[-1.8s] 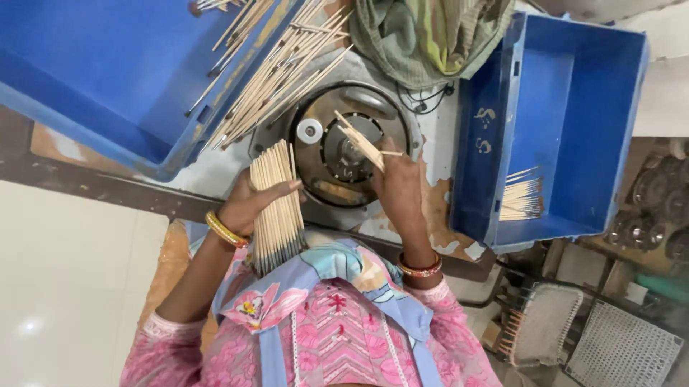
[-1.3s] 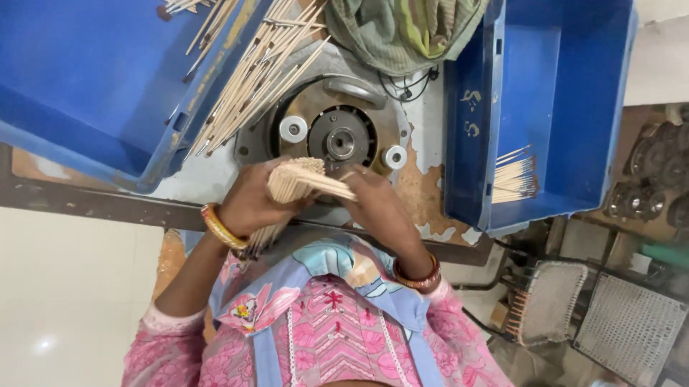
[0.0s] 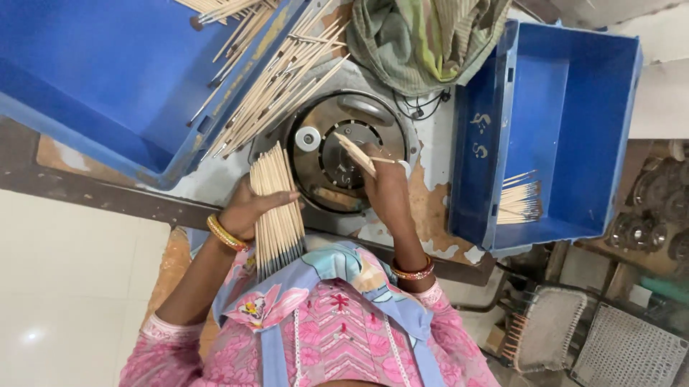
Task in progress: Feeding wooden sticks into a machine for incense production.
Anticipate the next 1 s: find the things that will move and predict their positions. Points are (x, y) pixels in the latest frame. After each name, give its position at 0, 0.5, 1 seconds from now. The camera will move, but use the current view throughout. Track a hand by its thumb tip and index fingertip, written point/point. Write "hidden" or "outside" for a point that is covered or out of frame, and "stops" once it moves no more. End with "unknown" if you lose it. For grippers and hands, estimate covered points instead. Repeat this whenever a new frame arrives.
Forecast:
large bundle of dark-tipped wooden sticks: (277, 211) (286, 209) (296, 199)
small bunch of wooden sticks: (361, 157) (357, 150) (326, 190)
left hand: (292, 198)/(291, 179) (305, 185)/(300, 172) (316, 204)/(318, 169)
right hand: (363, 171)/(363, 153) (385, 169)/(386, 152) (344, 195)/(352, 176)

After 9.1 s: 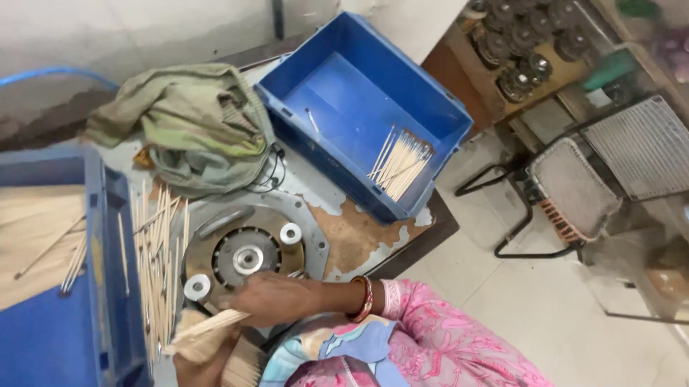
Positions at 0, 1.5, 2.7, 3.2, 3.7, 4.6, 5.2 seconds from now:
large bundle of dark-tipped wooden sticks: hidden (218, 354) (241, 328) (237, 336) (245, 321) (222, 349) (226, 360)
small bunch of wooden sticks: (219, 322) (220, 273) (226, 268) (363, 130) (344, 185) hidden hidden
small bunch of wooden sticks: hidden hidden hidden hidden hidden (252, 236) (246, 251)
right hand: (246, 311)/(232, 298) (260, 260)/(246, 247) (238, 276)/(237, 260) (369, 142)/(368, 132) (279, 267)/(278, 261) (244, 254)/(245, 251) (259, 253)/(250, 253)

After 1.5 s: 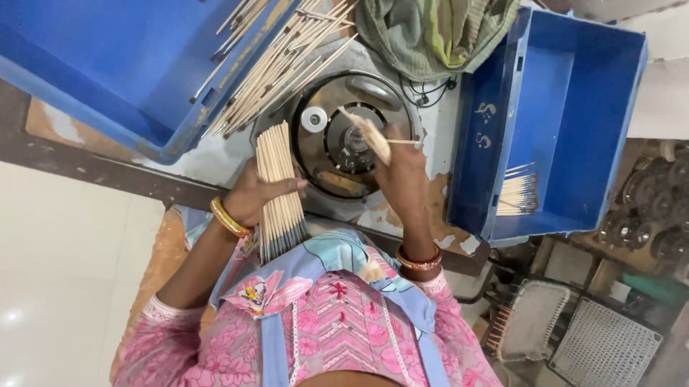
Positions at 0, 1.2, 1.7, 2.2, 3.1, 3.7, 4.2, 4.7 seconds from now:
large bundle of dark-tipped wooden sticks: (279, 188) (319, 191) (304, 191) (329, 189) (285, 188) (275, 197) (308, 182) (288, 190)
small bunch of wooden sticks: (372, 140) (391, 146) (565, 156) (544, 193) hidden hidden hidden hidden
small bunch of wooden sticks: hidden hidden hidden hidden (400, 132) (378, 136) (392, 166) (385, 132)
left hand: (300, 184)/(295, 166) (344, 196)/(341, 159) (319, 174)/(315, 162) (346, 198)/(346, 163) (301, 183)/(299, 163) (284, 180)/(286, 167) (327, 188)/(328, 152) (302, 184)/(300, 168)
right hand: (380, 155)/(384, 134) (360, 152)/(363, 135) (539, 163)/(549, 156) (404, 183)/(406, 178) (380, 139)/(378, 136) (386, 151)/(379, 142) (376, 177)/(378, 169) (379, 145)/(375, 136)

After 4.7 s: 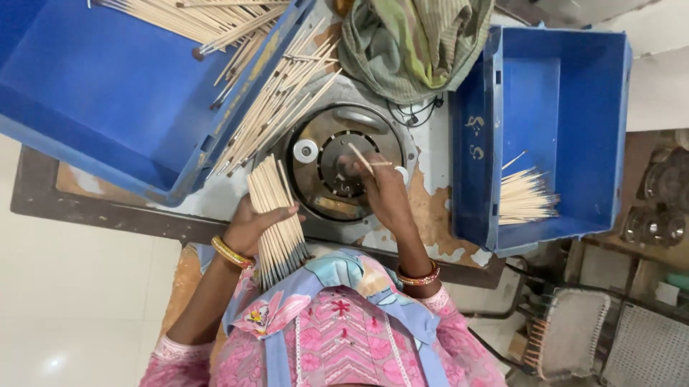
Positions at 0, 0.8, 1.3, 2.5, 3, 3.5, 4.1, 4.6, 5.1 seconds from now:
large bundle of dark-tipped wooden sticks: (277, 220) (275, 220) (281, 226) (286, 220) (279, 217) (292, 211) (280, 211) (292, 215) (268, 221)
small bunch of wooden sticks: (363, 160) (361, 161) (350, 168) (355, 174) (356, 153) (342, 197) (361, 160) (347, 201) (347, 160)
left hand: (290, 213)/(288, 199) (290, 215)/(288, 199) (293, 204)/(292, 194) (306, 219)/(303, 191) (288, 201)/(290, 193) (313, 214)/(310, 187) (301, 212)/(299, 191) (312, 216)/(309, 194) (280, 209)/(280, 196)
right hand: (358, 172)/(354, 164) (359, 176)/(357, 166) (376, 181)/(372, 163) (355, 187)/(350, 175) (377, 174)/(374, 154) (350, 211)/(348, 194) (359, 174)/(356, 163) (366, 221)/(360, 208) (370, 173)/(368, 153)

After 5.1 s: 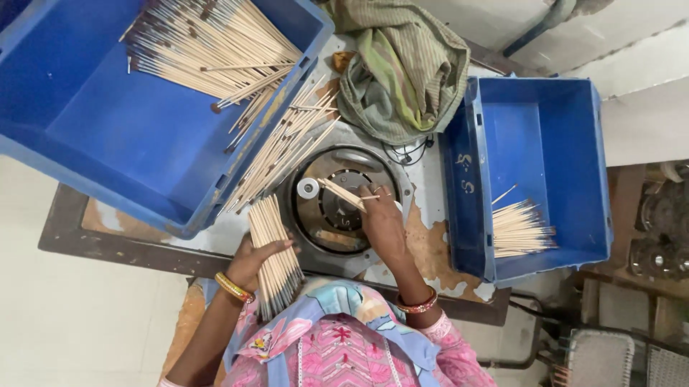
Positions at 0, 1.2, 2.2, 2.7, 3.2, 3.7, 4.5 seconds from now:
large bundle of dark-tipped wooden sticks: (273, 254) (302, 243) (294, 241) (289, 250) (311, 253) (284, 246) (284, 249)
small bunch of wooden sticks: (344, 195) (330, 232) (414, 204) (365, 198) (336, 245) (371, 197) (365, 192)
left hand: (285, 242)/(285, 230) (321, 253)/(321, 228) (315, 238)/(314, 226) (306, 251)/(306, 235) (327, 265)/(331, 240) (295, 240)/(294, 229) (297, 246)/(297, 232)
right hand: (366, 205)/(363, 188) (347, 240)/(343, 228) (381, 214)/(384, 204) (365, 213)/(360, 201) (356, 253)/(354, 238) (384, 220)/(383, 195) (367, 206)/(363, 193)

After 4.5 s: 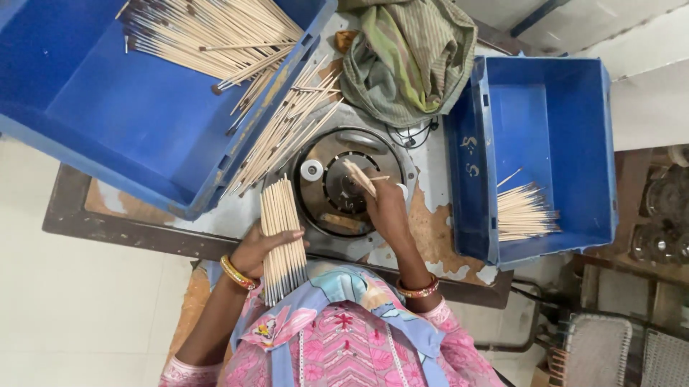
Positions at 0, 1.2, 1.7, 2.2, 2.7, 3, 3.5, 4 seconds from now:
large bundle of dark-tipped wooden sticks: (282, 239) (285, 227) (281, 239) (279, 242) (298, 236) (284, 247) (295, 236) (275, 247)
small bunch of wooden sticks: (363, 180) (404, 200) (359, 186) (345, 188) (320, 227) (347, 189) (321, 228) (345, 189)
left hand: (295, 236)/(295, 222) (305, 224)/(304, 212) (298, 237)/(296, 224) (287, 217)/(288, 210) (315, 247)/(316, 220) (295, 223)/(296, 215) (314, 246)/(315, 218) (288, 236)/(286, 227)
right hand: (365, 194)/(361, 180) (368, 213)/(364, 209) (353, 197)/(349, 182) (364, 196)/(362, 178) (339, 237)/(338, 223) (370, 202)/(369, 187) (336, 233)/(335, 217) (363, 200)/(361, 179)

